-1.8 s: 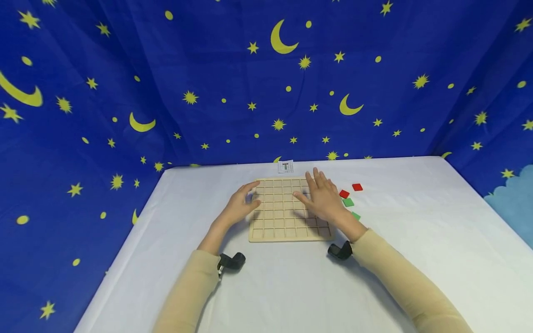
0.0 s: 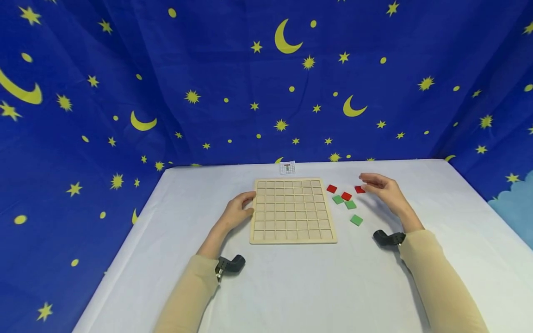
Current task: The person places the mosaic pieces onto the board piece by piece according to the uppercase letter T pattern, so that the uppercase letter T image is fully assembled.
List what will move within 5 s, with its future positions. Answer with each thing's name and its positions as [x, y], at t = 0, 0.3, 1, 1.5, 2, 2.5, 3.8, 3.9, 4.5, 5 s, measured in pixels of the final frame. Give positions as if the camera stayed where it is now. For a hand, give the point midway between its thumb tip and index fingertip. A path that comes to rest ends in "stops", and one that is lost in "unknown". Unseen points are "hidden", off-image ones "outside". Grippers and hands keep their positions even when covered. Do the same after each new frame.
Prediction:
red square mosaic tile: [360, 190] [360, 190] [359, 190] [362, 184] [359, 173] [338, 168] [287, 178] [284, 179] [279, 186] [280, 191]
right hand: [360, 180] [362, 187] [362, 188] [364, 183] [361, 172] [340, 166] [288, 177] [286, 179] [279, 185] [279, 189]

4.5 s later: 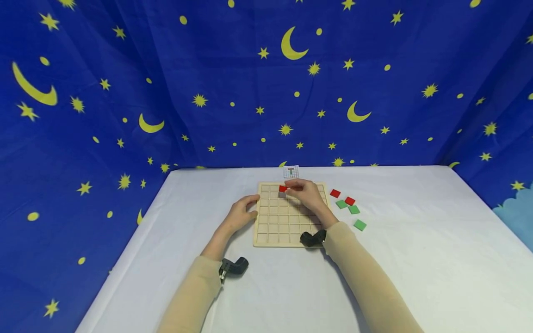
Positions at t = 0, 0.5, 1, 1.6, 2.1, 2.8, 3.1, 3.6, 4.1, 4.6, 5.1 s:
right hand: [283, 188] [283, 193] [283, 193] [283, 193] [283, 186] [281, 192] [281, 192] [284, 181] [318, 176] [343, 181] [352, 190]

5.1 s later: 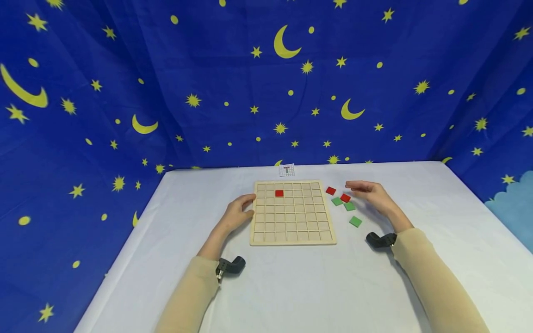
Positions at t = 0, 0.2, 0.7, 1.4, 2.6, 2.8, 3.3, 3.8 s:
red square mosaic tile: [345, 198] [345, 198] [345, 198] [344, 198] [342, 182] [333, 179] [312, 178] [294, 180]
right hand: [347, 188] [347, 190] [345, 195] [344, 196] [343, 180] [334, 178] [313, 176] [296, 178]

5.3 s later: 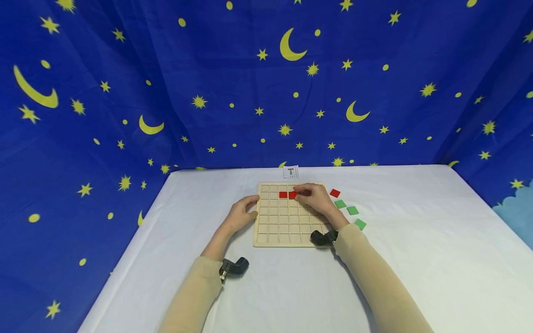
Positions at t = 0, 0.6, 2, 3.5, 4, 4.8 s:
red square mosaic tile: [335, 193] [335, 193] hidden [335, 193] [335, 192] [341, 178]
right hand: [293, 193] [293, 193] [314, 176] [336, 192] [336, 192] [342, 178]

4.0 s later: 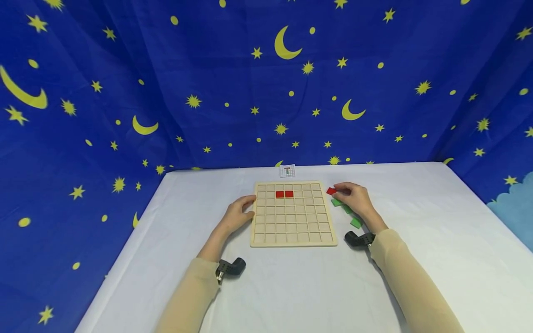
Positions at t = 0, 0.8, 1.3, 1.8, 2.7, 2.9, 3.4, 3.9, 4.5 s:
red square mosaic tile: [331, 191] [337, 177] [320, 172] [306, 175] [299, 185] [298, 189] [298, 193] stops
right hand: [333, 191] [338, 176] [321, 172] [308, 174] [301, 184] [300, 187] [299, 191] stops

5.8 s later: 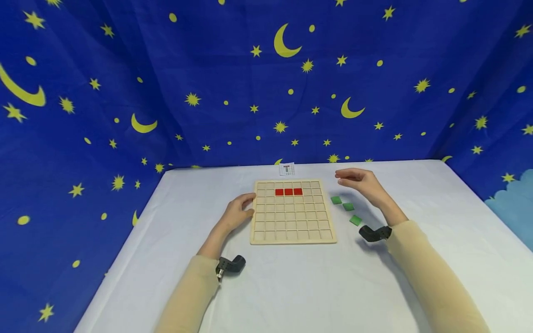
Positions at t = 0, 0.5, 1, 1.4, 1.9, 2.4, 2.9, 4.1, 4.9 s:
green square mosaic tile: [348, 206] [348, 206] [348, 206] [348, 206] [348, 206] [349, 202] [354, 189] [316, 181] [292, 184]
right hand: [336, 177] [351, 190] [350, 198] [349, 202] [349, 204] [351, 199] [356, 187] [318, 180] [294, 183]

